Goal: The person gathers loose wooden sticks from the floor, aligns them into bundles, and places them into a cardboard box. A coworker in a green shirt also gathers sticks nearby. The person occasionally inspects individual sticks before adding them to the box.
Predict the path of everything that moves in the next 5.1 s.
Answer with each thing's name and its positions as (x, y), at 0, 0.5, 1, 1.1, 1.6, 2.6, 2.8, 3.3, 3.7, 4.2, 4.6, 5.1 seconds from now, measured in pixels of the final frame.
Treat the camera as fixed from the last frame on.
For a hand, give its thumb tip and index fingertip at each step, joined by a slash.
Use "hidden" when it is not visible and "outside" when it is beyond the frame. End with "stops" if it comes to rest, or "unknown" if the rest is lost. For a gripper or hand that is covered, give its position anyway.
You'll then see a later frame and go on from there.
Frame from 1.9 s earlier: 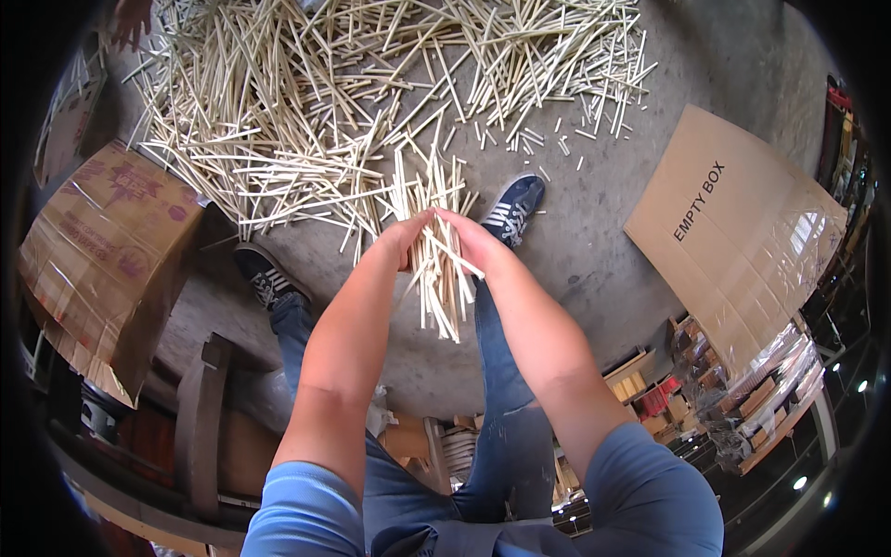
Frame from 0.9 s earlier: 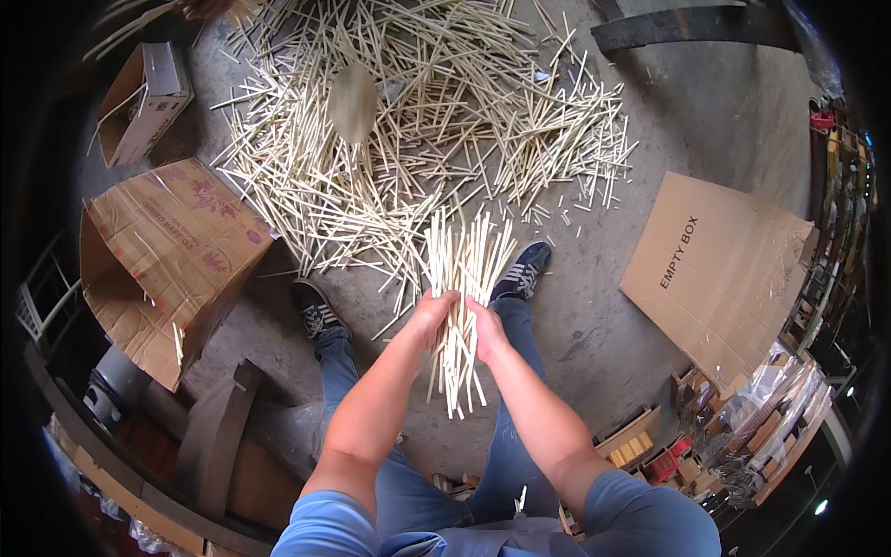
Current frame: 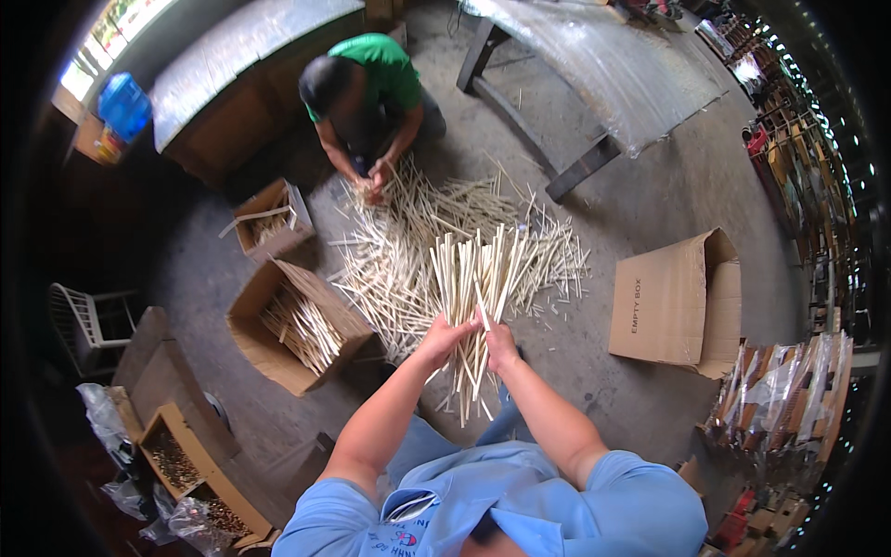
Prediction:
bundle of wooden sticks: (471, 317) (506, 263) (526, 234) (530, 235) (531, 239) (530, 255) (526, 245) (498, 259) (325, 320) (301, 338) stops
left hand: (477, 319)/(477, 310) (518, 284)/(515, 270) (544, 251)/(539, 237) (549, 248)/(542, 233) (549, 243)/(544, 233) (555, 271)/(545, 254) (555, 261)/(547, 242) (495, 282)/(477, 266) (302, 329)/(301, 322) (276, 336)/(276, 335) (283, 334)/(281, 335) (285, 334)/(278, 344)
right hand: (475, 310)/(470, 310) (532, 270)/(521, 267) (548, 260)/(533, 236) (555, 257)/(534, 233) (567, 262)/(550, 241) (553, 274)/(538, 254) (550, 270)/(536, 251) (509, 302)/(493, 288) (311, 344)/(313, 330) (279, 346)/(281, 345) (283, 335)/(287, 329) (283, 339)/(297, 320)

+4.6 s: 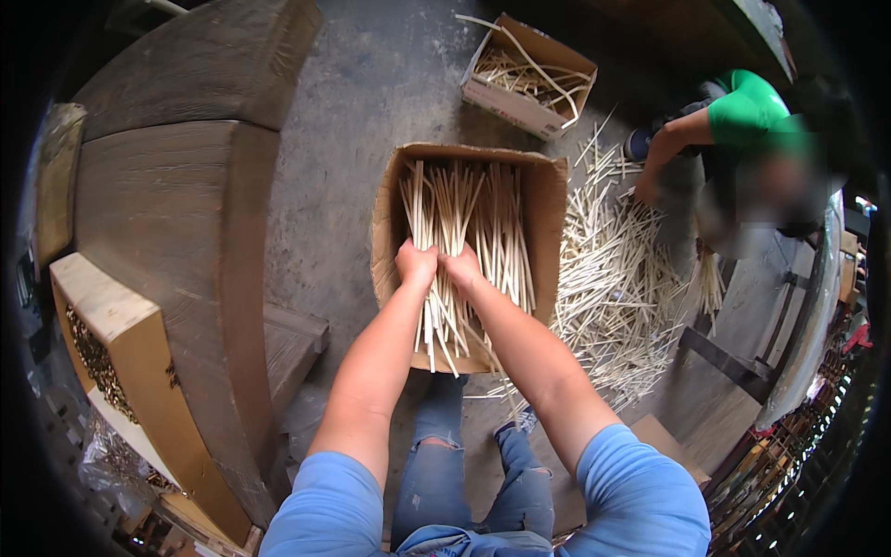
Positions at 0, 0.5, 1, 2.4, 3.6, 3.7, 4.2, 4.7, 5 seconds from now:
single wooden stick: hidden hidden hidden hidden (527, 426) (527, 426) (527, 426) (529, 420) (560, 393)
left hand: (432, 245)/(423, 238) (423, 236)/(396, 231) (412, 317)/(409, 313) (410, 261)/(413, 269) (521, 335)/(498, 353) (569, 365)/(549, 384) (552, 445)/(542, 444) (494, 364)/(477, 358) (500, 327)/(485, 328)
right hand: (433, 249)/(439, 240) (428, 256)/(458, 243) (488, 363)/(494, 364) (577, 315)/(576, 290) (532, 471)/(530, 472) (531, 461)/(529, 461) (526, 453)/(525, 454) (525, 417)/(526, 420) (564, 389)/(564, 391)

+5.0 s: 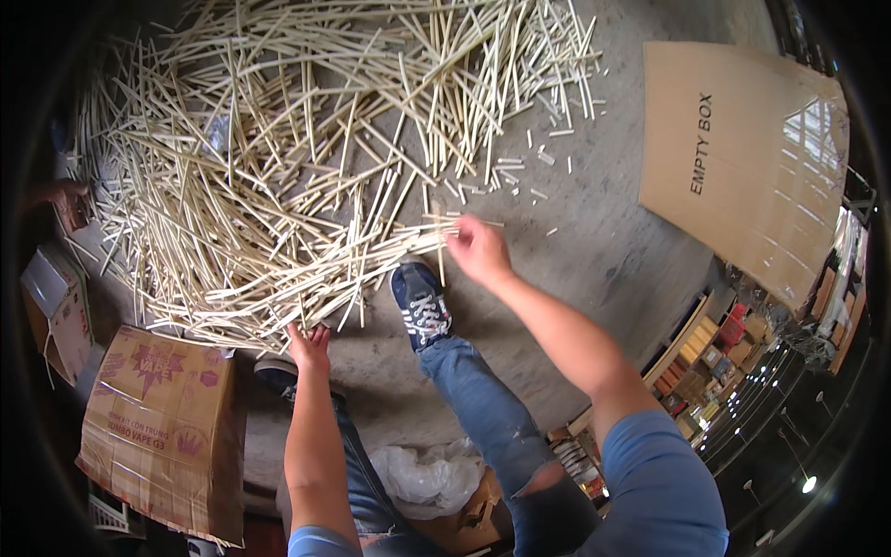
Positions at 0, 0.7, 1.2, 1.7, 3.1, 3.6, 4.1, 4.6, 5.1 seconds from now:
bundle of wooden sticks: (480, 84) (487, 68) (402, 121) (384, 208) (399, 453) (425, 476) (392, 409) (375, 385) (375, 387)
left hand: (286, 318)/(297, 319) (340, 324)/(347, 333) (375, 116)/(363, 110) (356, 177)/(355, 149) (363, 455)/(369, 436) (390, 462)/(423, 462) (357, 372)/(380, 380) (354, 346)/(383, 355) (359, 354)/(379, 363)
right hand: (446, 234)/(457, 228) (465, 49)/(500, 52) (393, 125)/(395, 107) (378, 152)/(360, 165) (372, 460)/(369, 438) (402, 467)/(403, 465) (360, 385)/(363, 396) (349, 370)/(354, 383) (358, 385)/(360, 394)

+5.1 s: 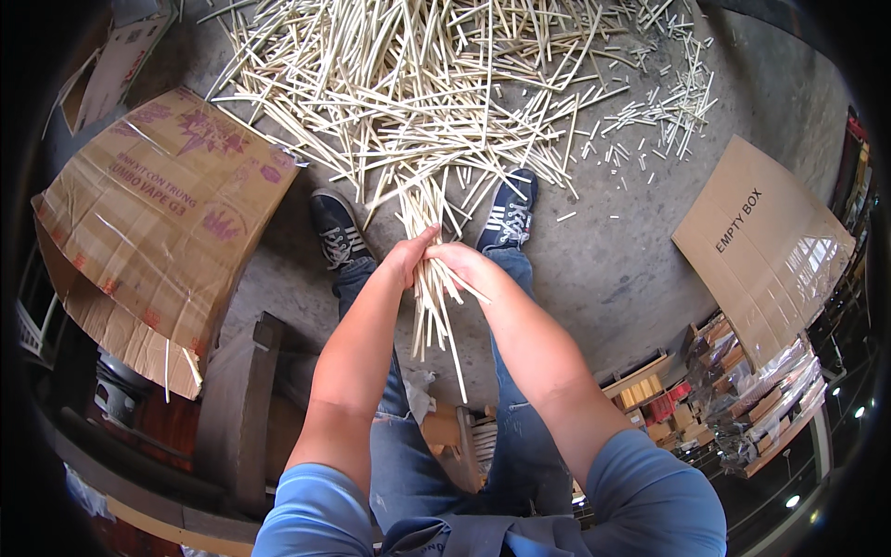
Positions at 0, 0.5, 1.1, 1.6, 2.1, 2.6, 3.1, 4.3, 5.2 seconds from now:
bundle of wooden sticks: (429, 265) (425, 265) (427, 273) (429, 309) (144, 397) (145, 300) (163, 269) (167, 257) (165, 258)
long wooden stick: hidden hidden hidden hidden hidden hidden hidden (198, 321) (170, 344)
left hand: (436, 224)/(440, 244) (442, 238)/(444, 244) (442, 256)/(442, 261) (448, 322)/(439, 301) (171, 421)/(158, 389) (132, 297)/(132, 292) (139, 269)/(138, 267) (138, 246)/(147, 251) (137, 253)/(127, 253)
right hand: (419, 254)/(414, 264) (432, 249)/(437, 251) (422, 239)/(413, 247) (423, 242)/(424, 223) (82, 431)/(86, 343) (147, 340)/(148, 333) (226, 300)/(237, 288) (175, 322)/(200, 316) (208, 409)/(217, 402)

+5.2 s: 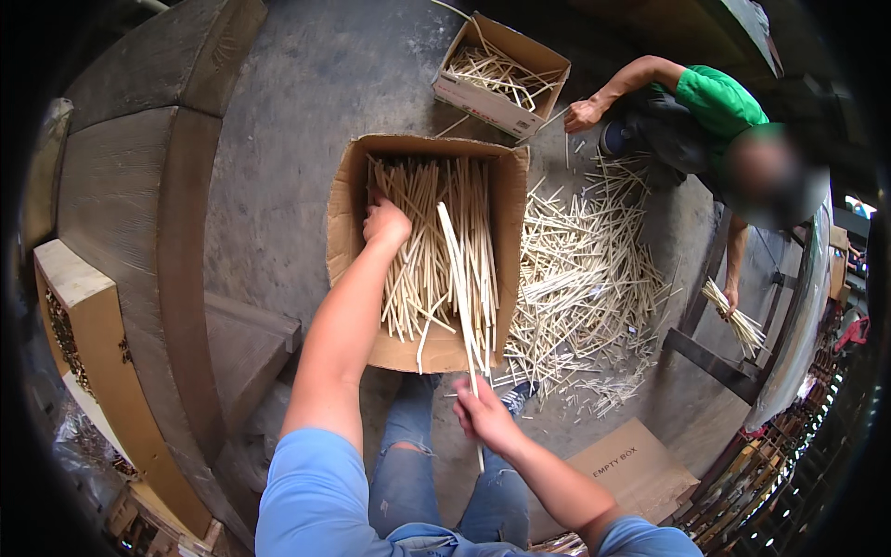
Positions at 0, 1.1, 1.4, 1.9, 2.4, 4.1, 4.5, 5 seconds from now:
left hand: (395, 212)/(371, 188) (627, 548)/(660, 530) (586, 510)/(584, 486) (638, 509)/(642, 480) (616, 538)/(622, 521) (621, 483)/(607, 466) (665, 496)/(657, 482) (611, 515)/(606, 502)
right hand: (459, 389)/(454, 389) (661, 489)/(639, 479) (691, 534)/(687, 525) (591, 546)/(595, 532) outside/(616, 549) (540, 524)/(529, 519) (502, 539)/(492, 533) (465, 536)/(453, 530)

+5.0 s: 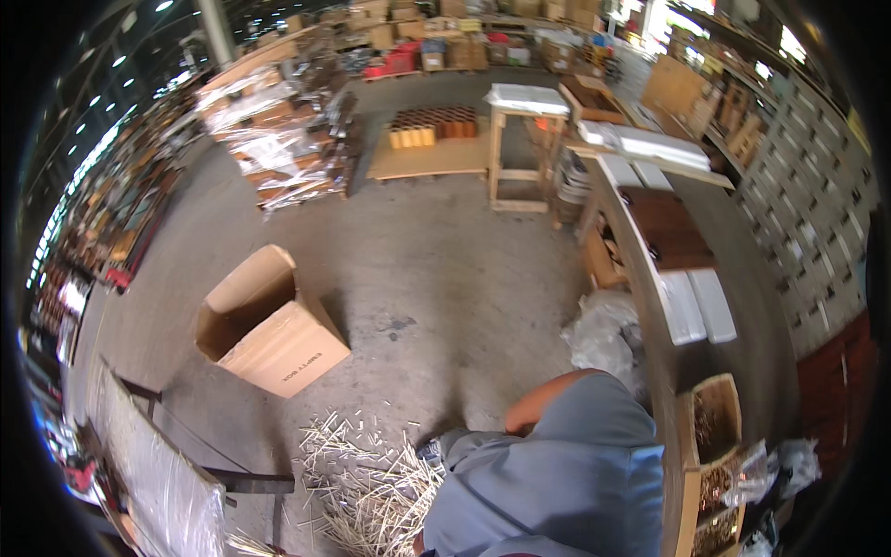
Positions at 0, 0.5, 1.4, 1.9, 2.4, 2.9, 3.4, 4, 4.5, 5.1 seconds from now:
bundle of wooden sticks: hidden hidden hidden (431, 491) (418, 485) (412, 482) (380, 508) (414, 529) (421, 536) (410, 531)
left hand: (404, 502)/(408, 501) (421, 532)/(426, 531) (472, 524)/(475, 520) (446, 540)/(458, 546) (433, 531)/(448, 544) (433, 524)/(450, 537) (443, 538)/(451, 531) (441, 541)/(449, 532) (414, 540)/(419, 538) (412, 535)/(413, 533)
right hand: (509, 432)/(515, 425) (363, 407)/(368, 403) (447, 467)/(456, 460) (420, 492)/(430, 489) (414, 497)/(419, 483) (404, 486)/(401, 478) (388, 514)/(384, 510) (421, 530)/(401, 527) (414, 539)/(410, 535) (406, 537)/(407, 534)

